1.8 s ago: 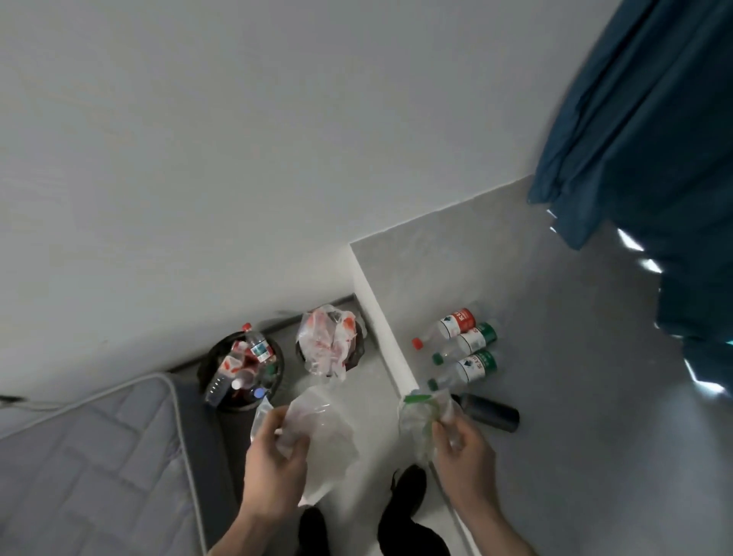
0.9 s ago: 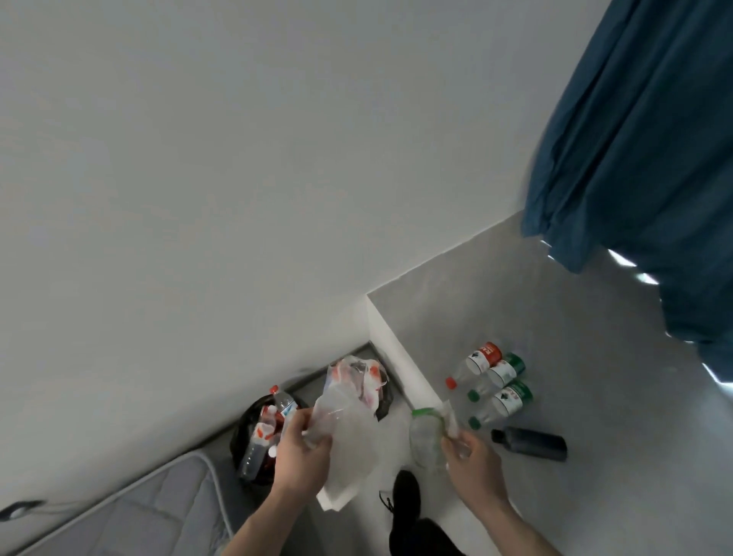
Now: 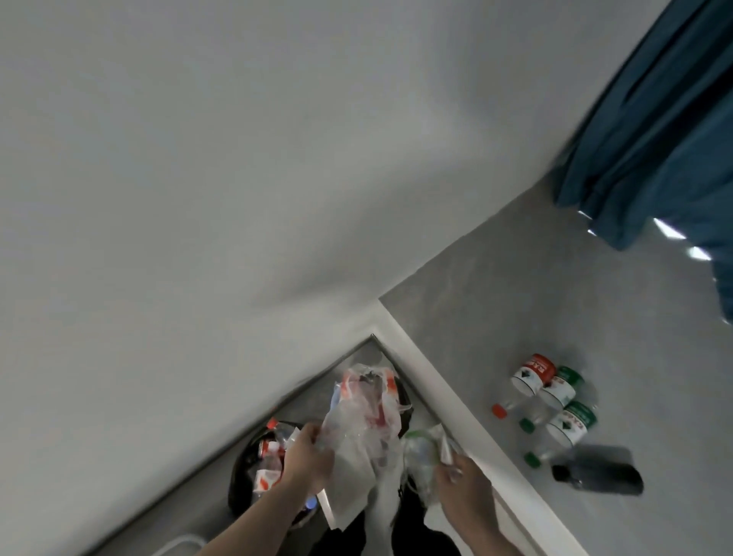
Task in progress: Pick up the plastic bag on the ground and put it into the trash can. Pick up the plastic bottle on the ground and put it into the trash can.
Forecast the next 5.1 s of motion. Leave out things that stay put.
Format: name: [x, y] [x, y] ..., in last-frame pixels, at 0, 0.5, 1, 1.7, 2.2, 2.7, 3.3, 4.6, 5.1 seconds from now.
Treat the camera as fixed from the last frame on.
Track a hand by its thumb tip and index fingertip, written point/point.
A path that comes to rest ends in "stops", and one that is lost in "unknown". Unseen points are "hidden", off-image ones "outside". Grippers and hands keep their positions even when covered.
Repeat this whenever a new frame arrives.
translucent white plastic bag: [347, 461] [360, 418] [356, 425] [356, 452] [364, 427] [363, 429] [358, 425] stops
clear plastic bag with green strip: [424, 461] [386, 415] [375, 437] [372, 452] [374, 440] stops
crumpled white tissue: hidden hidden [383, 369] [383, 369] [383, 369] [382, 370] [377, 398] [377, 404] [377, 404]
left hand: [327, 453]/[332, 436] [353, 405]/[355, 390] [366, 418]/[372, 394] [363, 423]/[369, 404] [359, 397]/[366, 394] [352, 398]/[363, 394] [345, 405]/[356, 404] [582, 547]/[569, 498] outside/[649, 555]
right hand: [436, 459]/[439, 462] [396, 411]/[397, 398] [381, 407]/[384, 397] [368, 407]/[377, 398] [395, 375]/[392, 383] [388, 385]/[389, 387] [381, 423]/[377, 420] outside outside

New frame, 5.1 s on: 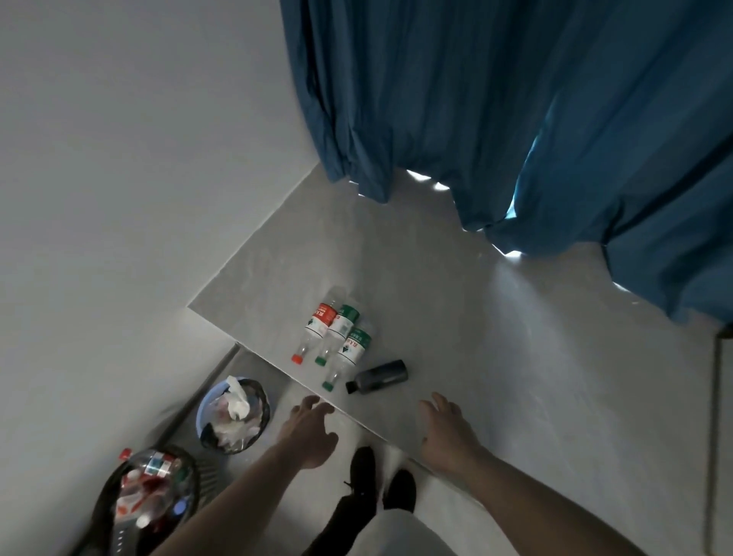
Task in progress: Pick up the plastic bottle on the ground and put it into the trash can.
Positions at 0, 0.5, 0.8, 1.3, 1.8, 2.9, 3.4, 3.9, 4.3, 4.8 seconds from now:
black plastic bottle: [379, 377] [379, 377] [379, 396] [490, 422] [508, 515] outside outside [51, 523] [105, 482] [121, 477]
clear bottle with green label: [349, 354] [349, 354] [354, 357] [407, 404] outside outside outside outside [48, 549] [88, 526]
left hand: [335, 434]/[335, 408] [339, 397]/[341, 375] [342, 408]/[348, 384] [420, 454]/[415, 431] outside outside outside outside [28, 531]/[25, 536] [72, 495]/[69, 501]
right hand: [425, 439]/[425, 402] [384, 391]/[381, 359] [401, 402]/[392, 381] [490, 448]/[502, 435] [515, 554]/[513, 524] outside outside/[85, 549] [34, 553]/[54, 498] [100, 503]/[101, 481] [116, 491]/[123, 464]

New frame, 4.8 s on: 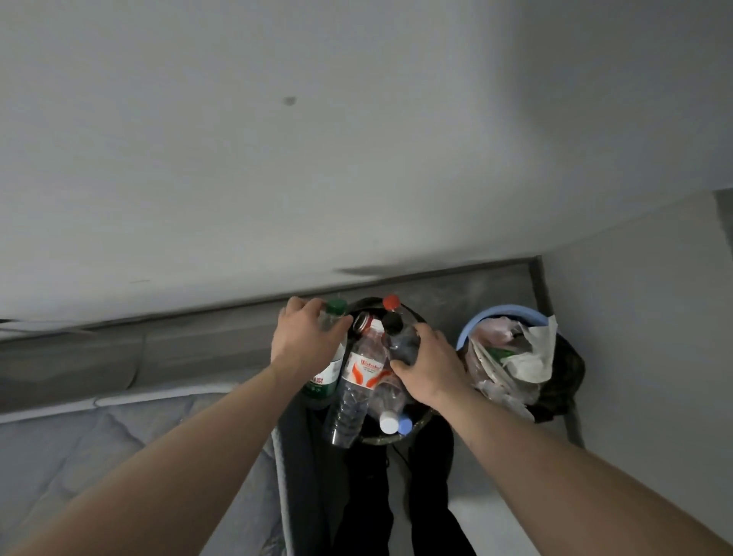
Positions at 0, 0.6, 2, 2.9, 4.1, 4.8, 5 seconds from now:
black plastic bottle: [402, 344] [399, 348] [403, 355] [409, 360] hidden hidden hidden
clear bottle with green label: [328, 360] [330, 337] [333, 347] [317, 349] stops
left hand: [348, 315]/[331, 309] [330, 367]/[311, 350] [346, 393]/[314, 367] [332, 410]/[311, 364] unknown
right hand: [391, 361]/[411, 326] [404, 373]/[416, 336] [424, 397]/[433, 357] [439, 417]/[446, 367] unknown

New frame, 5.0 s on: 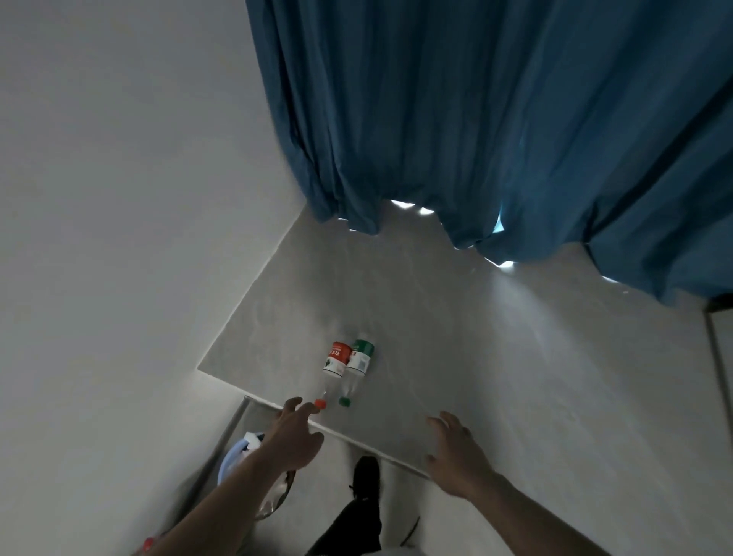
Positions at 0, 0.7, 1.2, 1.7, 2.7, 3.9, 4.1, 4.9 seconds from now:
clear bottle with green label: [356, 367] [356, 367] [404, 383] [439, 402] [490, 456] outside outside outside
clear bottle with red label: [333, 369] [335, 364] [383, 364] [378, 390] [422, 501] outside outside outside
left hand: [317, 436]/[320, 411] [335, 391]/[341, 386] [372, 395]/[384, 389] [378, 426]/[390, 421] [414, 555]/[441, 546] outside outside outside
right hand: [426, 456]/[428, 420] [391, 389]/[395, 370] [389, 411]/[384, 402] [421, 444]/[416, 422] [528, 505]/[511, 484] outside outside outside

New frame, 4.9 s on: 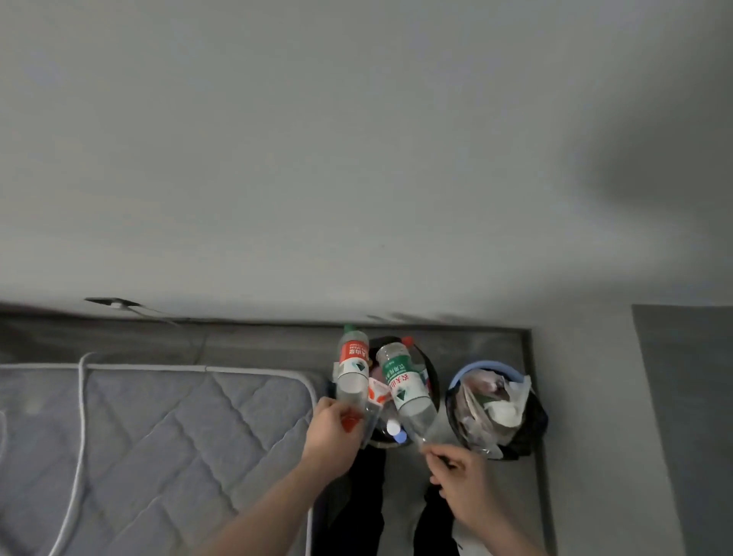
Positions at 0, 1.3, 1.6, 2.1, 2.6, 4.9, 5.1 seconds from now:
clear bottle with green label: [341, 358] [341, 358] [341, 358] [341, 358] [341, 358] [320, 347] [313, 334]
clear bottle with green label: [407, 390] [410, 389] [407, 390] [378, 385] stops
left hand: [362, 423]/[366, 421] [357, 413]/[350, 404] [363, 400]/[350, 376] [348, 389]/[345, 357] [364, 374]/[363, 335] [312, 362]/[321, 364] [291, 355]/[299, 352]
right hand: [427, 459]/[416, 454] [420, 449]/[413, 439] [417, 453]/[410, 443] [390, 434]/[381, 427] [408, 430]/[396, 429] [405, 367]/[406, 358] [405, 374]/[404, 365]

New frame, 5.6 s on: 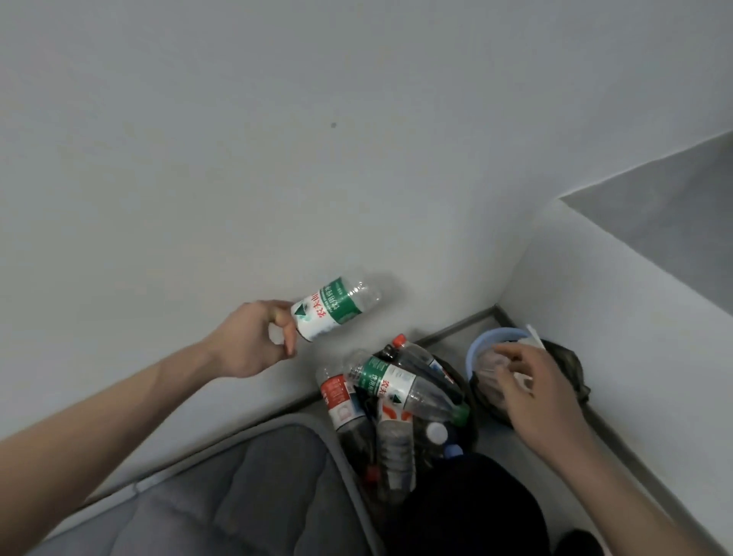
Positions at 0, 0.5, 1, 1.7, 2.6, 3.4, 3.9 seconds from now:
clear bottle with green label: [322, 311] [360, 324] [363, 335] [358, 354] [367, 349] stops
clear bottle with green label: [401, 389] [396, 382] [398, 390] [404, 389] [430, 395] stops
blue trash can with black liner: [525, 376] [525, 376] [525, 376] [525, 376] [525, 376] [523, 381] [494, 353]
left hand: [288, 357]/[289, 357] [340, 348]/[355, 322] [353, 352]/[338, 322] [343, 353]/[322, 341] [440, 394]/[443, 363] [533, 440]/[521, 428] [519, 444]/[505, 428]
right hand: [497, 365]/[491, 354] [406, 397]/[411, 363] [412, 409]/[415, 373] [414, 410]/[419, 372] [526, 421]/[537, 398] [559, 425]/[559, 424] [520, 400]/[516, 390]

